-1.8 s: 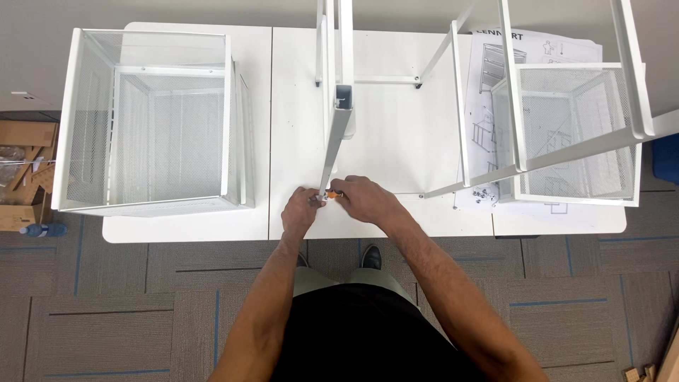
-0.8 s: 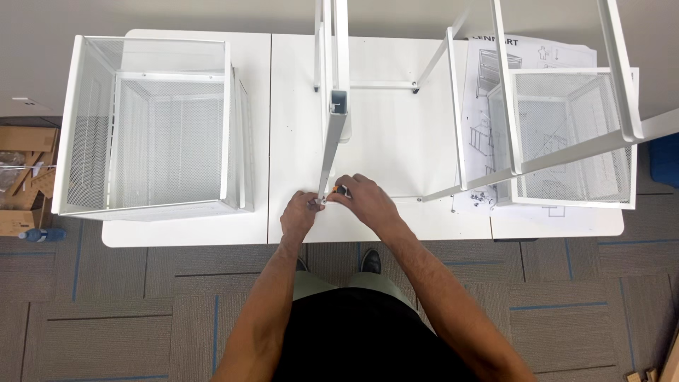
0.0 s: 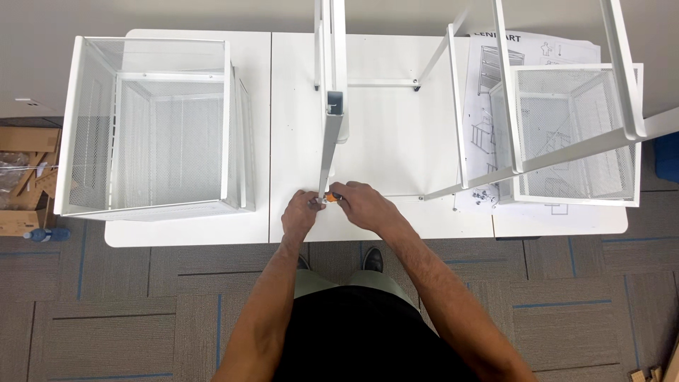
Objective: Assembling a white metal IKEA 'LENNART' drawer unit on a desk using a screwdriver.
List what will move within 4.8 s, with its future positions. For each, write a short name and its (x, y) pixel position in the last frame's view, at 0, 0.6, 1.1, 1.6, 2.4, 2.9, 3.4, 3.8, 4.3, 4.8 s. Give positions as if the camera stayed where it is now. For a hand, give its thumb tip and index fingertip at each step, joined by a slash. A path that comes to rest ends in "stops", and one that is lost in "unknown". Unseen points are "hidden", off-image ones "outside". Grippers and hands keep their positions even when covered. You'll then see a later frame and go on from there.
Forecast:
right hand: (336, 200)/(334, 197) (336, 202)/(337, 198) (338, 204)/(338, 196) (342, 200)/(337, 190) (337, 203)/(335, 191) (345, 203)/(340, 193) (335, 195)/(337, 184) (340, 201)/(337, 196) (343, 200)/(337, 190) (351, 201)/(349, 189)

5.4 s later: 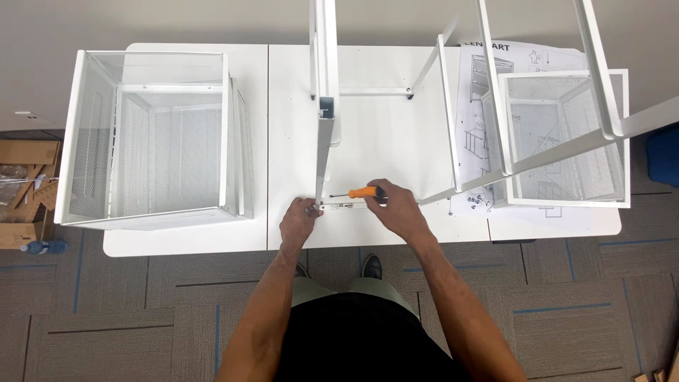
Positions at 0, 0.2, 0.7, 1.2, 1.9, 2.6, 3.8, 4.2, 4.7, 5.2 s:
orange-handled screwdriver: (361, 193) (388, 200) (482, 219) (497, 216) (498, 225) (443, 215) (443, 209) (435, 211) (436, 210) (428, 213)
white metal drawer unit frame: (414, 115) (411, 113) (391, 116) (391, 116) (391, 116) (390, 121) (391, 116) (389, 118) (392, 113) (388, 117)
left hand: (320, 212)/(317, 205) (320, 216)/(311, 199) (386, 235)/(377, 239) (453, 212)/(451, 204) (426, 230)/(420, 226) (369, 209)/(373, 198) (367, 208)/(372, 204) (363, 210)/(372, 204) (362, 213)/(375, 202) (365, 211)/(379, 203)
right hand: (365, 201)/(368, 189) (395, 206)/(400, 195) (492, 227)/(494, 223) (509, 224)/(510, 220) (513, 231)/(508, 230) (439, 219)/(447, 211) (440, 212)/(448, 212) (434, 218)/(437, 205) (431, 210)/(444, 209) (435, 227)/(441, 229)

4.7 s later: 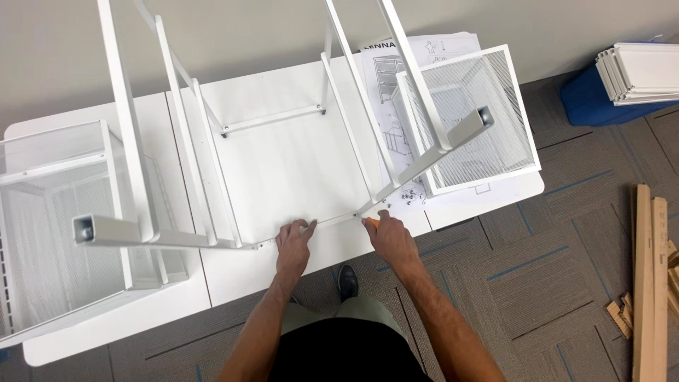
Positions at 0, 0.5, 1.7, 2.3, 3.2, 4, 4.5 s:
right hand: (364, 224)/(378, 218) (375, 236)/(382, 237) (376, 235)/(371, 231) (369, 221)/(380, 225) (368, 222)/(377, 234) (368, 232)/(369, 220) (368, 227)/(373, 227)

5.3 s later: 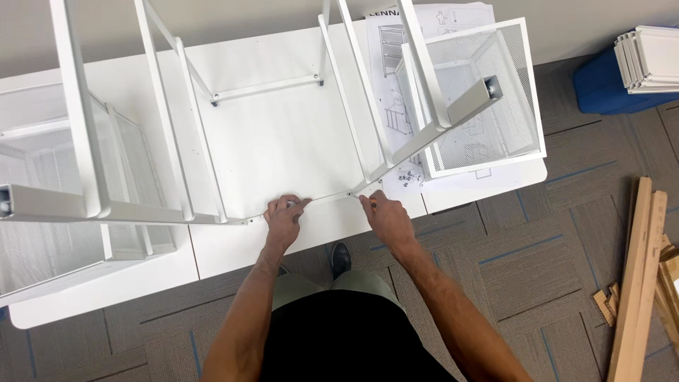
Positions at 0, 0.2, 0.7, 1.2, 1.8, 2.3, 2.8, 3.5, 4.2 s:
orange-handled screwdriver: (369, 202) (366, 198) (362, 204) (359, 201) (363, 199) (372, 207) (422, 210) (435, 201) (391, 208)
left hand: (298, 214)/(310, 201) (298, 214)/(310, 201) (297, 214)/(307, 203) (298, 214)/(307, 204) (298, 213)/(308, 203) (299, 215)/(307, 203) (345, 222)/(344, 221) (386, 193)/(384, 183) (246, 240)/(231, 237)
right hand: (360, 198)/(373, 204) (361, 205)/(366, 205) (357, 213)/(362, 196) (360, 205)/(361, 206) (363, 207)/(362, 203) (381, 209)/(379, 207) (442, 211)/(432, 212) (454, 201)/(442, 204) (375, 216)/(378, 201)

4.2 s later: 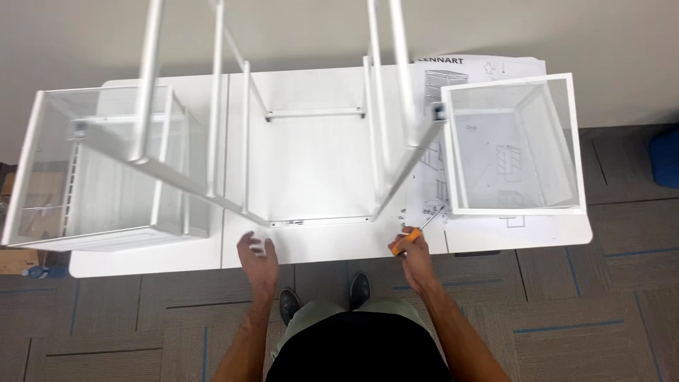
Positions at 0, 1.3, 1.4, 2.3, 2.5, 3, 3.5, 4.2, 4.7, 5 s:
orange-handled screwdriver: (410, 238) (385, 232) (364, 252) (409, 162) (402, 189) (345, 244) (400, 230) (361, 268) (301, 233) (294, 230)
white metal drawer unit frame: (302, 133) (310, 125) (313, 124) (304, 102) (280, 105) (293, 129) (323, 144) (341, 145) (357, 138) (358, 136)
left hand: (267, 239)/(256, 234) (231, 180)/(220, 162) (224, 159)/(201, 135) (282, 224)/(279, 215) (307, 235)/(304, 223) (232, 163)/(235, 156) (268, 216)/(266, 210) (282, 234)/(277, 223) (286, 231)/(285, 224) (286, 230)/(286, 224)
right hand: (392, 241)/(398, 228) (371, 228)/(370, 224) (344, 244)/(347, 237) (398, 162)/(405, 156) (388, 184)/(388, 177) (328, 238)/(340, 229) (385, 222)/(390, 215) (359, 277)/(366, 263) (297, 236)/(305, 231) (288, 232)/(297, 228)

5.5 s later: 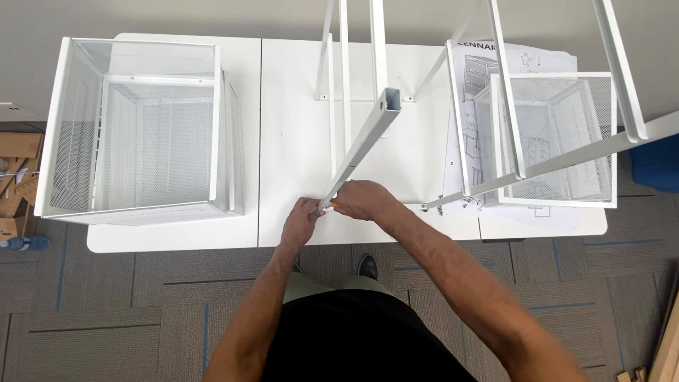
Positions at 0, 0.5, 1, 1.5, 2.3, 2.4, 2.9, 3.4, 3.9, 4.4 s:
right hand: (333, 205)/(348, 204) (328, 204)/(342, 203) (336, 201)/(346, 207) (338, 204)/(346, 204) (336, 212)/(346, 210) (339, 204)/(349, 204) (341, 205)/(336, 207) (335, 200)/(348, 201) (345, 212)/(339, 209) (335, 205)/(344, 207)

